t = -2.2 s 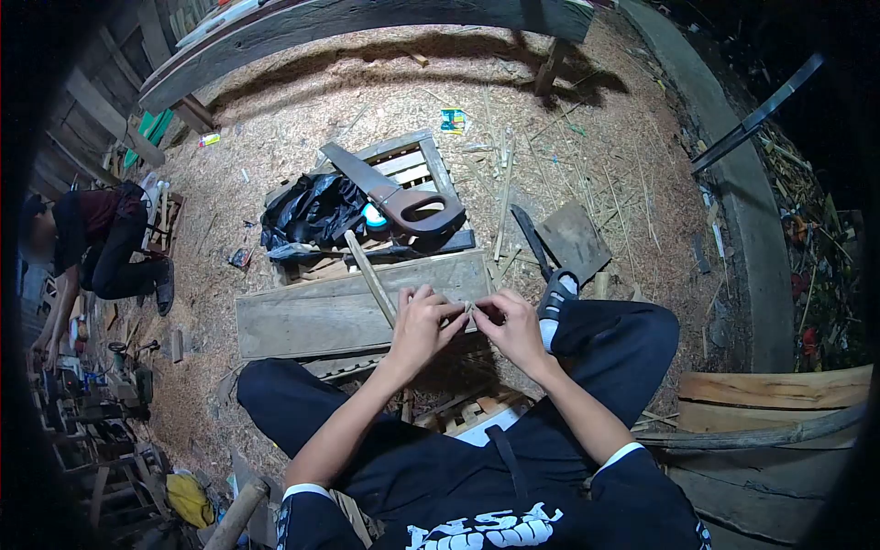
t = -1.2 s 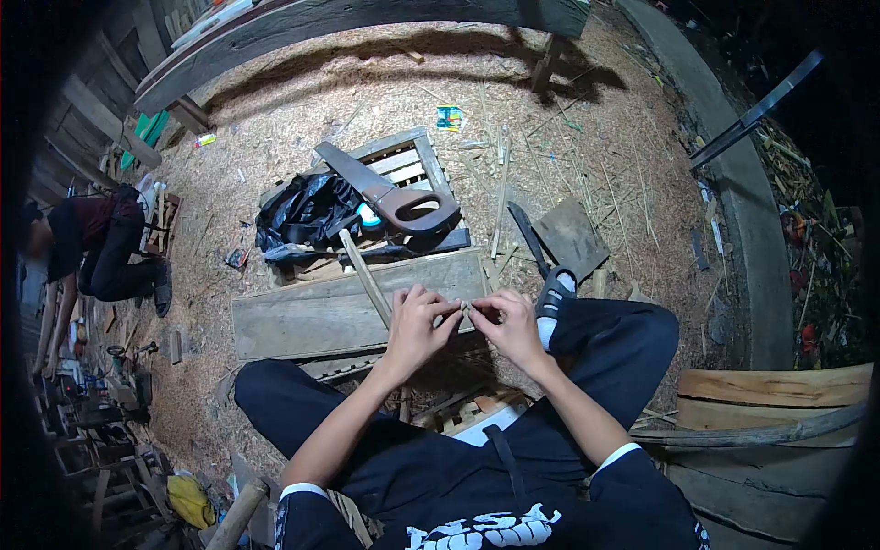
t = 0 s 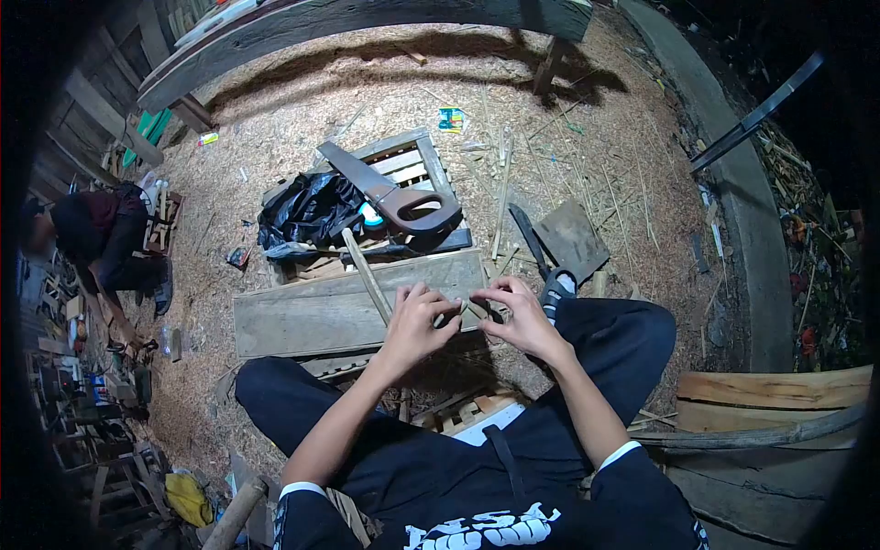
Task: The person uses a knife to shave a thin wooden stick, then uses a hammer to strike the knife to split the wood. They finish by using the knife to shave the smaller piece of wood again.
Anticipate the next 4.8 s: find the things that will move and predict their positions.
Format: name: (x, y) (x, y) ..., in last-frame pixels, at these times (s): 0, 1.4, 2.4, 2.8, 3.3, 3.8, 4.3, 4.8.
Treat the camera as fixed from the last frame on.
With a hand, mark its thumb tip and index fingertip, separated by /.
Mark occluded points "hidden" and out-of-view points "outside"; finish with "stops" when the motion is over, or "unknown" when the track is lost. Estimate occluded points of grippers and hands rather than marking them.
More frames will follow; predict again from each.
hand saw with brown handle: (389, 194) (430, 178) (471, 285) (454, 288) (449, 300) (455, 301) stops
tiny wood piece: (459, 305) (430, 289) (447, 275) stops
left hand: (457, 319)/(460, 301) (425, 295)/(421, 288) (443, 284)/(440, 274) stops
right hand: (481, 323)/(477, 294) (462, 230)/(469, 219) (488, 335)/(499, 355) (467, 336)/(477, 337) (444, 347)/(468, 307) (456, 353)/(475, 317) (460, 352)/(478, 320) (462, 355)/(481, 322)

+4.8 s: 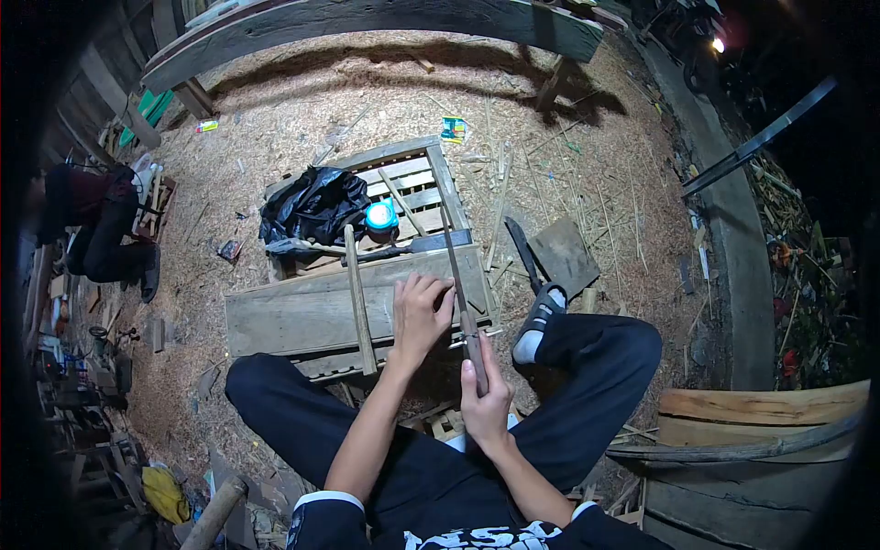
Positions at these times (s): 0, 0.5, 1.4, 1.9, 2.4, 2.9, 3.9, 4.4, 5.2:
hand saw with brown handle: (465, 308) (466, 312) (465, 317) (467, 315) (469, 316) (470, 319) (469, 317) (470, 324) (470, 327)
right hand: (467, 362)/(486, 330) (472, 365)/(489, 334) (466, 368)/(483, 333) (469, 366)/(484, 335) (475, 371)/(490, 339) (474, 367)/(490, 336) (472, 369)/(488, 338) (477, 379)/(493, 347) (476, 385)/(492, 353)

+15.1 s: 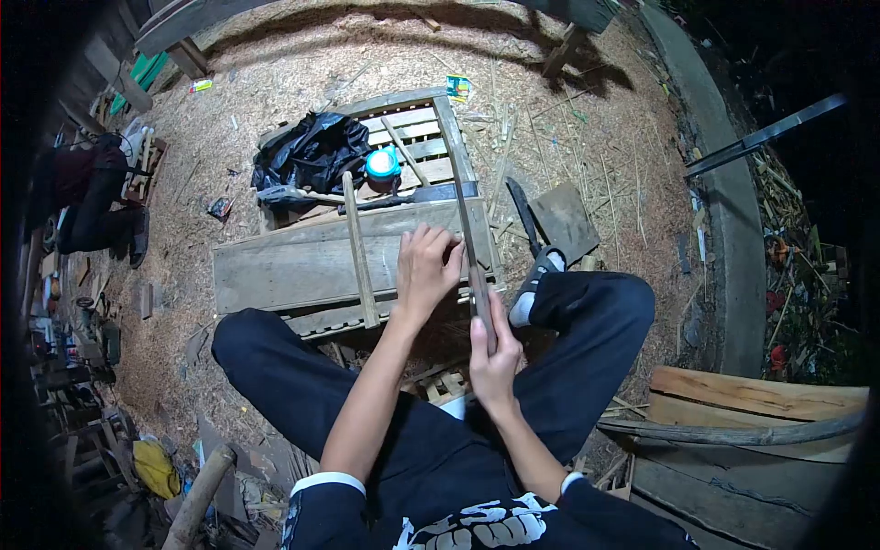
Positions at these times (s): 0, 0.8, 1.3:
hand saw with brown handle: (473, 263) (477, 277) (476, 287)
right hand: (477, 319)/(491, 288) (480, 336)/(495, 306) (478, 346)/(495, 313)

